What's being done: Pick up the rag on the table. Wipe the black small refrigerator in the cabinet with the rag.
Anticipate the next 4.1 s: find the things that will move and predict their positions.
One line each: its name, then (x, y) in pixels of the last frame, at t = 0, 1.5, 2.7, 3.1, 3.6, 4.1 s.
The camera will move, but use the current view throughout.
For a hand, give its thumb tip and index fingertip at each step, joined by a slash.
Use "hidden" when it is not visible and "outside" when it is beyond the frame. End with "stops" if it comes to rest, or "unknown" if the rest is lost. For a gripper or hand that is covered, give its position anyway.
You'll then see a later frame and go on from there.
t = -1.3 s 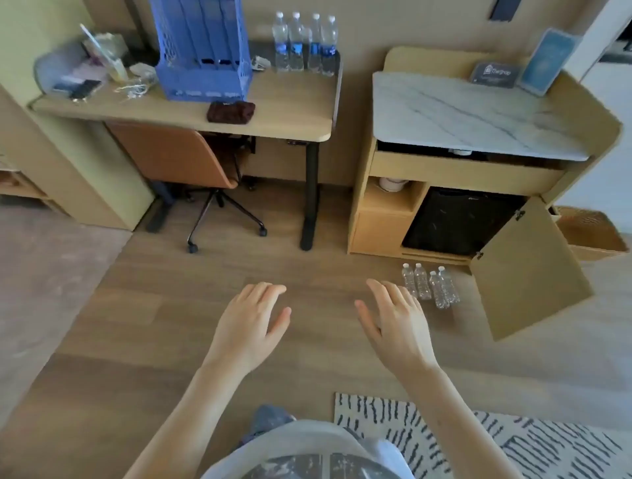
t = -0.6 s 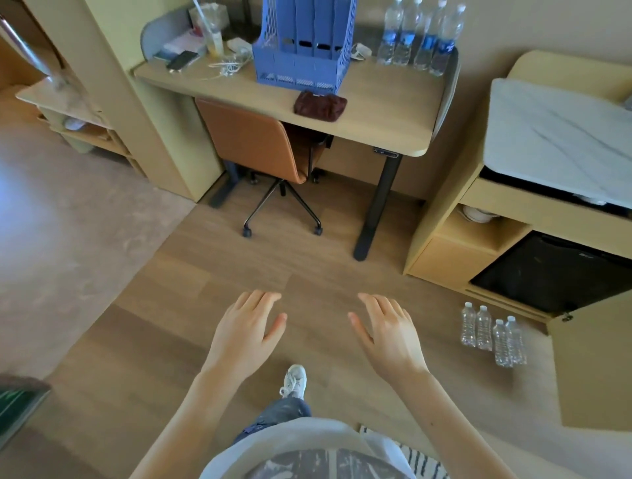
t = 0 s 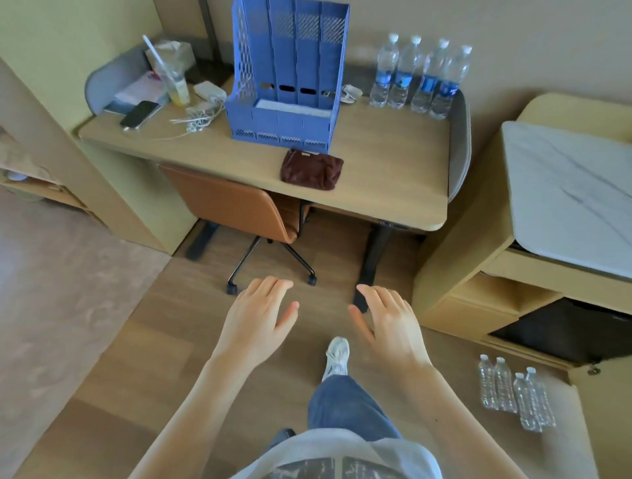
dark brown rag: (312, 169) (309, 164) (365, 140) (453, 214) (575, 391) outside
left hand: (292, 302)/(289, 287) (277, 153)/(276, 151) (343, 128)/(348, 129) (442, 180)/(449, 186) (558, 332)/(576, 334) outside
right hand: (354, 304)/(360, 291) (309, 179)/(322, 161) (374, 142)/(379, 136) (463, 217)/(473, 212) (585, 392)/(608, 396) outside

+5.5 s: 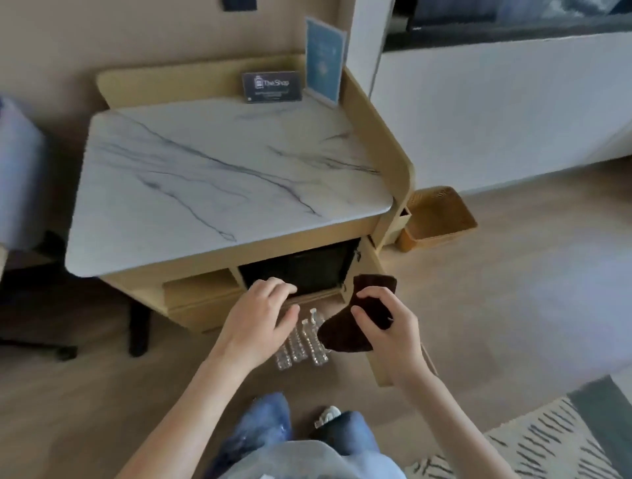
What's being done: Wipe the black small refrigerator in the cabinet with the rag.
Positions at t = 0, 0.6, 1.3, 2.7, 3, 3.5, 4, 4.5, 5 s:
dark brown rag: (357, 318) (289, 303) (290, 311) (285, 274) (285, 275) (286, 272) (279, 277) stops
left hand: (295, 305)/(295, 289) (253, 312)/(251, 301) (275, 313)/(277, 302) (259, 273)/(262, 263) (260, 272)/(263, 264) (260, 274)/(263, 265) (260, 274)/(264, 266) (257, 275)/(260, 268) (256, 276)/(257, 268)
right hand: (354, 311)/(359, 298) (291, 298)/(290, 289) (290, 307)/(290, 304) (288, 270)/(293, 264) (283, 273)/(287, 265) (281, 267)/(292, 263) (273, 271)/(278, 267) (269, 275)/(269, 269) (271, 275)/(270, 270)

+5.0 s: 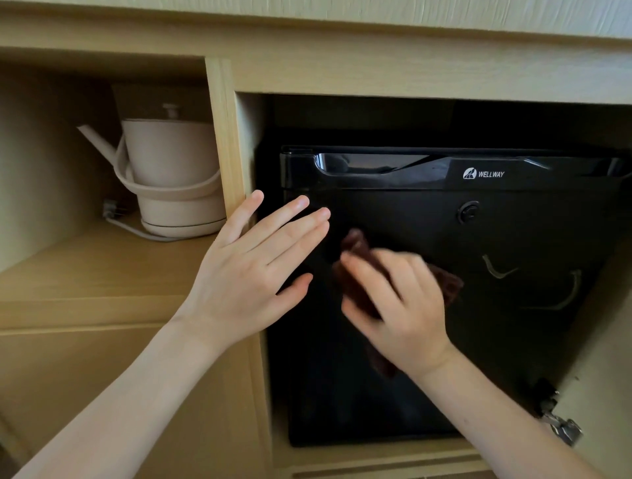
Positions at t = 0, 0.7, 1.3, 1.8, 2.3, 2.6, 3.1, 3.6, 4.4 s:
dark brown rag: (380, 291) (386, 308) (408, 294) (436, 287) (433, 288) (498, 282) (516, 267) (523, 255) (515, 262)
left hand: (305, 258)/(318, 210) (296, 263)/(310, 217) (300, 262)/(314, 214) (326, 266)/(345, 218) (375, 270)/(397, 219) (377, 268)/(399, 220) (382, 269)/(405, 216) (370, 270)/(391, 217) (413, 272)/(442, 221)
right hand: (354, 277)/(354, 251) (363, 285)/(365, 257) (395, 267)/(406, 238) (423, 260)/(439, 224) (417, 267)/(435, 229) (490, 252)/(526, 222) (515, 236)/(554, 206) (521, 227)/(552, 193) (505, 234)/(537, 198)

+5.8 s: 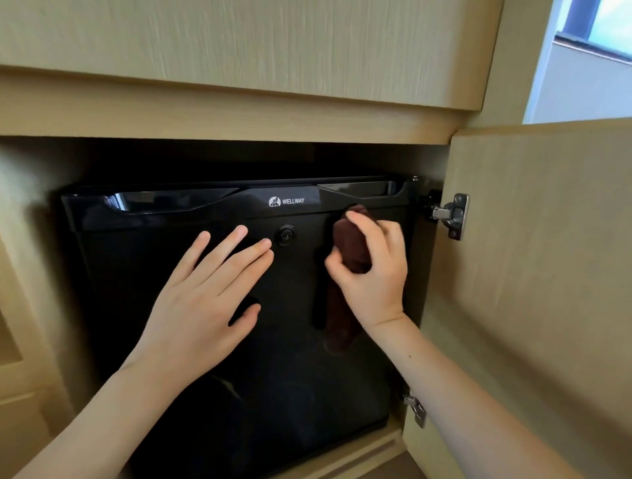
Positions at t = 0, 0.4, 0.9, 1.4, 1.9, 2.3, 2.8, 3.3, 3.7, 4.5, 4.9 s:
dark brown rag: (349, 272) (369, 321) (371, 316) (375, 303) (367, 260) (269, 243) (300, 246) (206, 290) (224, 311) (260, 376) (235, 350)
left hand: (254, 299)/(266, 249) (249, 305)/(261, 255) (250, 304)/(264, 254) (249, 303)/(264, 254) (248, 305)/(264, 254) (225, 308)/(230, 254) (188, 299)/(194, 247) (120, 303)/(125, 251) (119, 302)/(126, 255) (143, 333)/(173, 287) (147, 334)/(172, 285)
right hand: (336, 248)/(351, 215) (381, 281)/(408, 266) (384, 277)/(409, 263) (381, 263)/(401, 244) (375, 211)/(396, 201) (244, 212)/(261, 192) (284, 207)/(303, 187) (165, 266)/(176, 243) (193, 275)/(203, 252) (207, 404)/(198, 387) (209, 321)/(220, 298)

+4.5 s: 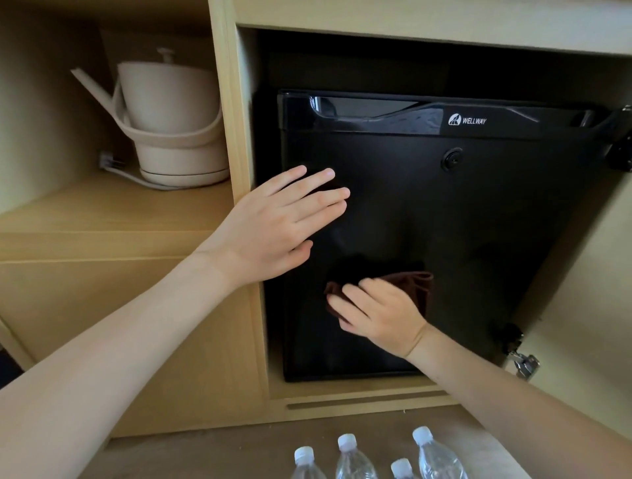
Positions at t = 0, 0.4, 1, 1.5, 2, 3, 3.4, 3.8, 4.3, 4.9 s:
dark brown rag: (387, 292) (380, 262) (383, 279) (409, 269) (429, 272) (454, 284) (472, 256) (481, 300) (490, 284) (438, 288)
left hand: (308, 231)/(339, 195) (310, 233)/(338, 193) (311, 233)/(338, 194) (330, 235)/(362, 190) (358, 238)/(387, 191) (382, 244)/(413, 200) (383, 246)/(416, 202) (384, 247)/(415, 204) (384, 251)/(414, 210) (362, 260)/(391, 221)
right hand: (338, 304)/(333, 289) (360, 233)/(371, 214) (359, 255)/(365, 242) (389, 239)/(399, 224) (422, 237)/(446, 219) (467, 240)/(495, 229) (496, 204)/(525, 195) (513, 256)/(537, 255) (532, 241)/(549, 239) (422, 254)/(440, 238)

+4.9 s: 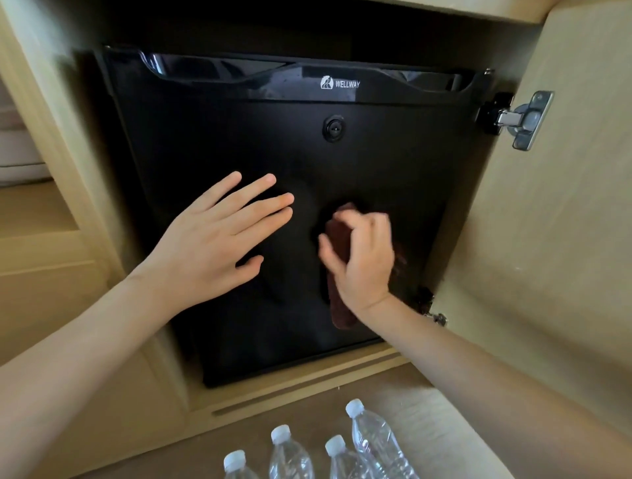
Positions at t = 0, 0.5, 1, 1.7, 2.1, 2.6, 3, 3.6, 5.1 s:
dark brown rag: (344, 265) (324, 272) (333, 244) (331, 226) (310, 271) (308, 296) (263, 353) (230, 372) (297, 353)
left hand: (261, 247)/(284, 201) (233, 277)/(265, 229) (230, 280)/(265, 230) (232, 278)/(265, 230) (229, 278)/(260, 230) (203, 300)/(229, 250) (217, 303)/(243, 256) (218, 300)/(245, 260) (249, 288)/(266, 227)
right hand: (325, 232)/(341, 213) (307, 234)/(324, 215) (314, 206)/(331, 183) (322, 190)/(342, 164) (289, 253)/(308, 224) (288, 284)/(296, 255) (291, 324)/(314, 323) (249, 341)/(273, 339) (328, 317)/(342, 321)

